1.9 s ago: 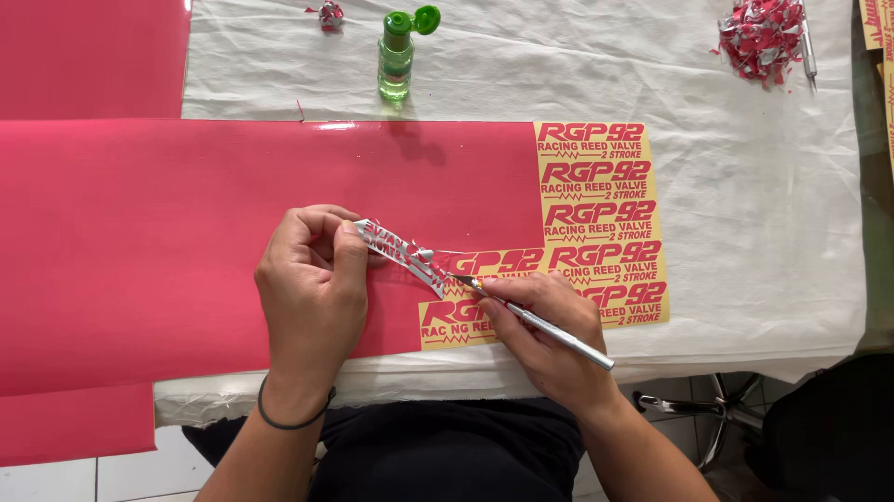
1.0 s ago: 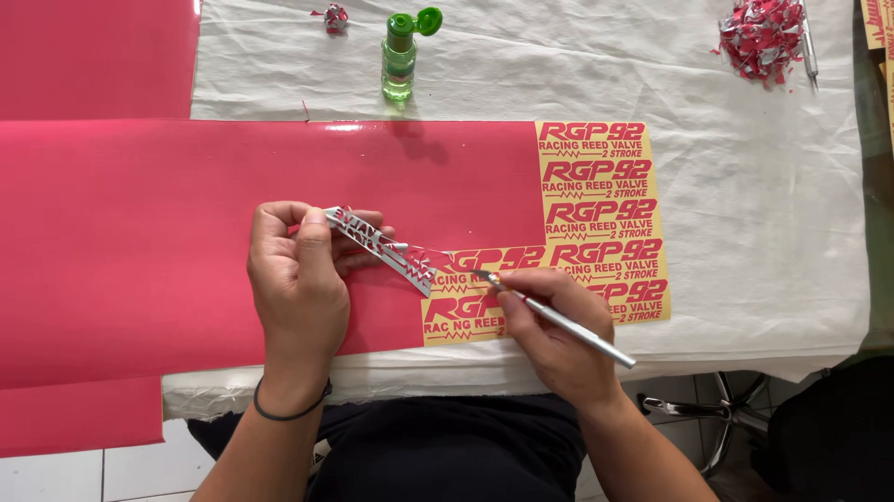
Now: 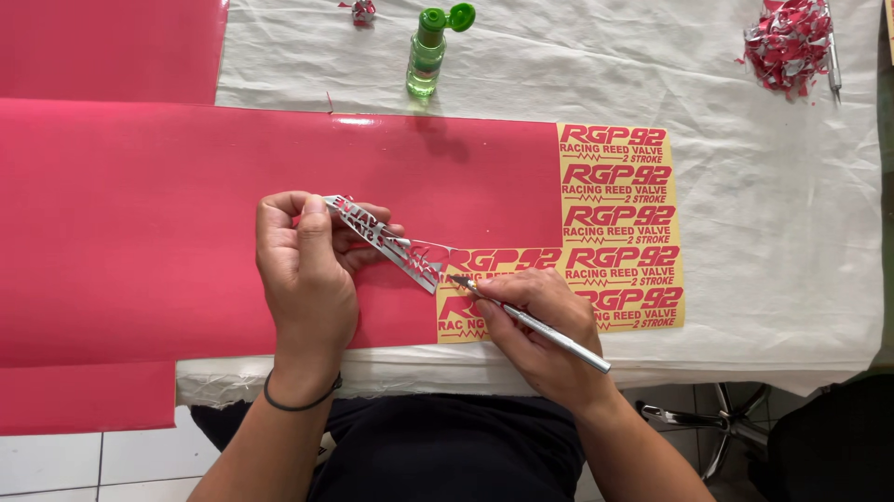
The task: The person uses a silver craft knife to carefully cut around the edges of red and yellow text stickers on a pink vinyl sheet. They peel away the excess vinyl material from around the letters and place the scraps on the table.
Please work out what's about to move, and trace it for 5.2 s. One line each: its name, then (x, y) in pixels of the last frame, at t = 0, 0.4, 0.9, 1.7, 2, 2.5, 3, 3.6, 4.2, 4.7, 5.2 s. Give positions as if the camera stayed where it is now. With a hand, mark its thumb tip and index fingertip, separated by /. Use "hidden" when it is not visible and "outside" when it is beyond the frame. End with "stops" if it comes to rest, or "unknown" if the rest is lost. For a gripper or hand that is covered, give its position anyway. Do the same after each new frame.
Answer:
silver craft knife: (534, 323) (526, 325) (526, 324) (527, 321) (527, 323) (553, 312) (680, 285) (692, 293) (720, 295) (674, 277) (675, 276)
long peeled vinyl strip with letter cutouts: (383, 237) (374, 234) (334, 216) (380, 32) (378, 29) stops
small green flip-cap bottle: (426, 60) (426, 60) (426, 60) (426, 60) (426, 60) (426, 60) (426, 60) (426, 60) (426, 60) (430, 38) outside
left hand: (312, 200)/(319, 208) (301, 202)/(310, 211) (265, 205)/(277, 204) (372, 6)/(368, 19) (389, 38)/(382, 49) (383, 62)/(374, 40) (533, 288)/(520, 208) (604, 186)/(587, 92) (541, 274)/(530, 194) (454, 49)/(445, 1) outside
right hand: (480, 306)/(480, 292) (471, 310)/(470, 295) (472, 306)/(470, 292) (479, 305)/(476, 287) (475, 306)/(475, 287) (503, 290)/(501, 270) (640, 246)/(633, 229) (657, 250)/(652, 233) (666, 258)/(678, 246) (627, 253)/(632, 240) (628, 250)/(630, 241)

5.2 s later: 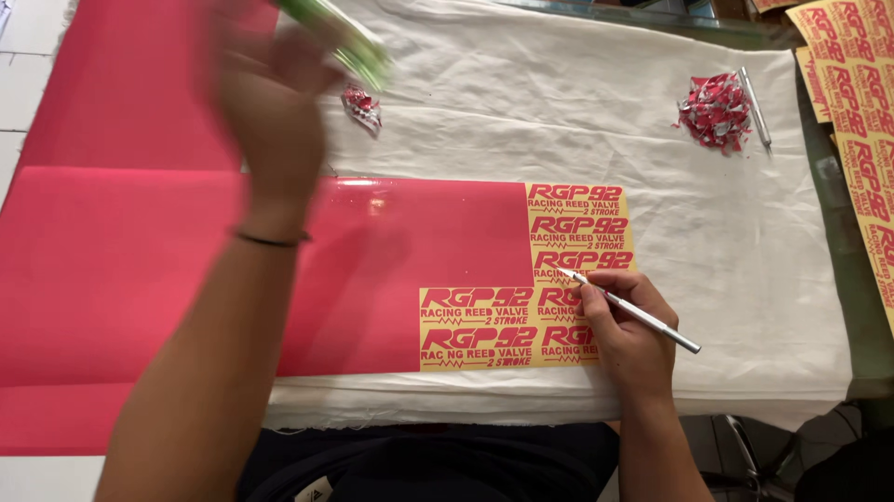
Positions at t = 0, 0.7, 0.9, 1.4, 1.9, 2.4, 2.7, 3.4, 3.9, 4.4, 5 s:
silver craft knife: (630, 310) (660, 330) (621, 293) (600, 299) stops
small green flip-cap bottle: (342, 38) (427, 139) stops
left hand: (314, 29)/(320, 40) (461, 163)/(401, 71) (462, 270)/(409, 187) (488, 356)/(420, 269) (563, 364)/(531, 278) (494, 354)/(414, 271) (556, 378)/(491, 277) (501, 362)/(430, 273) (548, 344)/(508, 262) (535, 357)/(475, 263) (519, 355)/(463, 266)
right hand: (587, 288)/(589, 280) (627, 281)/(611, 260) (591, 282)/(589, 251) (571, 293)/(573, 266) stops

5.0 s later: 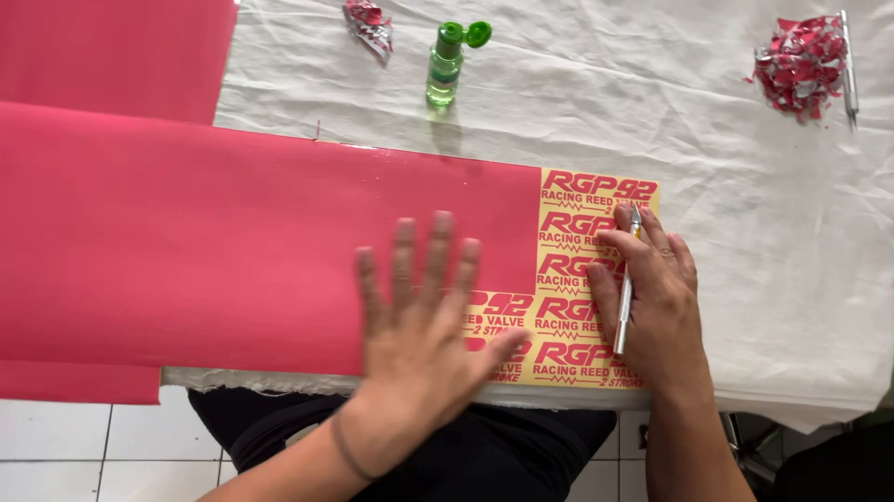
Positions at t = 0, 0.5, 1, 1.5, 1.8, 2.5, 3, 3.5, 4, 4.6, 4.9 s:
left hand: (531, 338)/(476, 231) (584, 377)/(554, 265) (489, 333)/(424, 232) (571, 335)/(535, 234) (499, 334)/(418, 227) (553, 377)/(505, 259) (480, 353)/(420, 255) (572, 350)/(523, 229) (565, 379)/(526, 268) (544, 343)/(485, 233) (567, 376)/(544, 271)

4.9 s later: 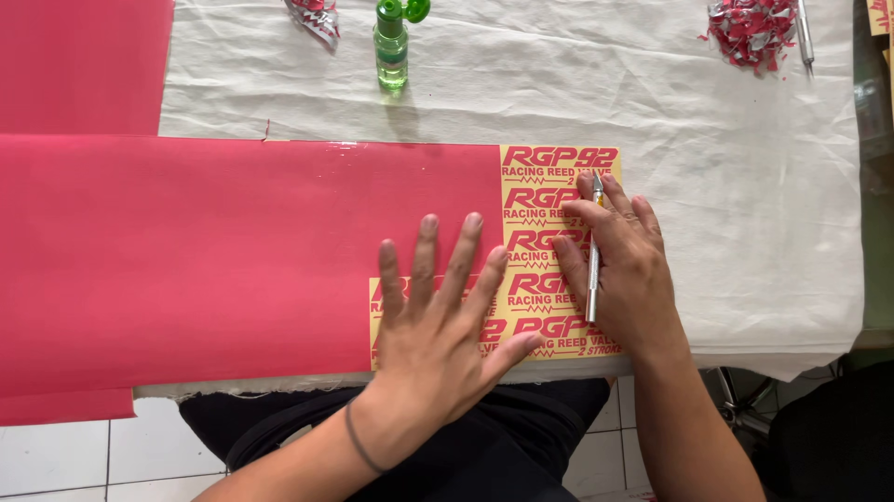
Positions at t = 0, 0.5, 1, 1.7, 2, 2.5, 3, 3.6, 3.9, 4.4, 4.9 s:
silver craft knife: (595, 250) (605, 305) (588, 329) (581, 319) (599, 315) (573, 314) (581, 313) (550, 305) (546, 311) (540, 305) (535, 321)
curled vinyl piece with letter cutouts: hidden hidden hidden (486, 256) (501, 258) (491, 255) (462, 251) (454, 250) (447, 248) stops
left hand: (540, 345)/(508, 244) (474, 326)/(415, 242) (507, 340)/(491, 270) (496, 296)/(489, 264) (506, 266)/(492, 269) (481, 254)/(467, 261) (444, 240)/(433, 247) (437, 241)/(424, 249) (429, 238)/(420, 245) stops
right hand: (555, 243)/(566, 211) (562, 281)/(549, 253) (541, 302)/(548, 294) (530, 301)/(534, 289) (550, 293)/(555, 280) (524, 299)/(524, 283) (532, 296)/(533, 280) (507, 275)/(515, 260) (511, 277)/(521, 274) (501, 279)/(511, 269) (484, 297)/(492, 288)

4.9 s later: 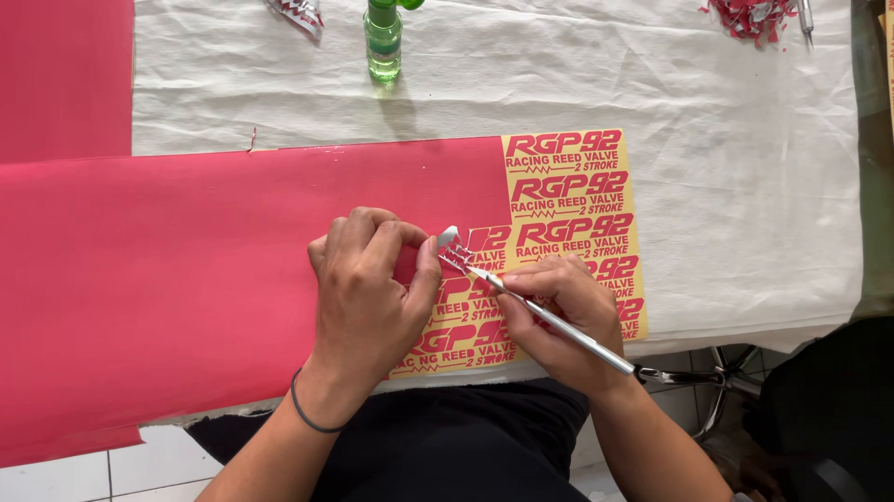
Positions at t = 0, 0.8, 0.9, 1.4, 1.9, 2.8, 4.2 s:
curled vinyl piece with letter cutouts: (453, 248) (442, 243) (441, 242) (446, 242) (443, 241) (444, 242) (433, 242)
left hand: (435, 241)/(423, 252) (417, 236)/(410, 245) (415, 235)/(408, 244) (424, 234)/(412, 243) (419, 230)/(409, 240) (420, 233)/(411, 242) (404, 230)/(397, 238)

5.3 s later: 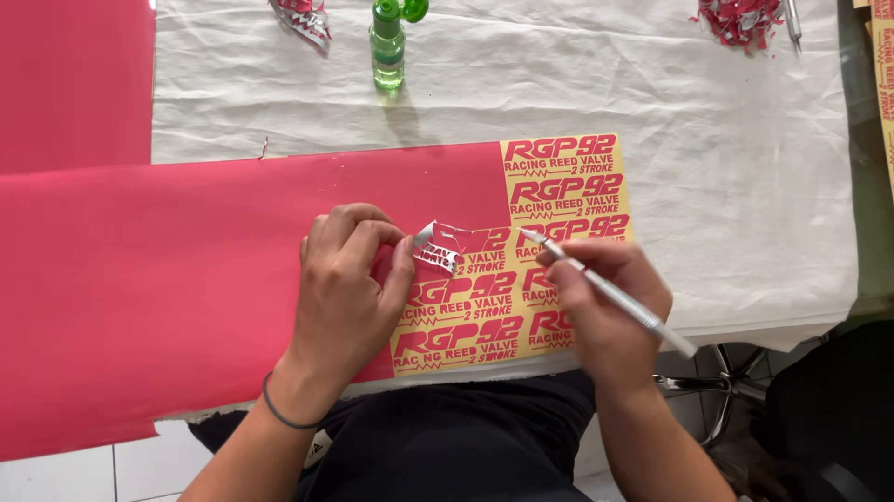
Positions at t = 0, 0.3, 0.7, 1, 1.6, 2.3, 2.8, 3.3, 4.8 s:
silver craft knife: (606, 290) (544, 311) (539, 310) (521, 306) (552, 324) (532, 318) (528, 317) (529, 317) (496, 337)
left hand: (407, 241)/(398, 247) (401, 235)/(394, 244) (399, 234)/(392, 243) (396, 234)/(389, 243) (395, 233)/(388, 242) (397, 233)/(390, 242) (392, 234)/(388, 243) (392, 233)/(388, 242) (383, 235)/(380, 244)
right hand: (557, 263)/(565, 248) (502, 281)/(512, 275) (499, 280)/(508, 277) (478, 288)/(479, 267) (498, 294)/(504, 287) (487, 290)/(487, 285) (484, 291)/(486, 287) (485, 291)/(486, 282) (456, 301)/(444, 288)

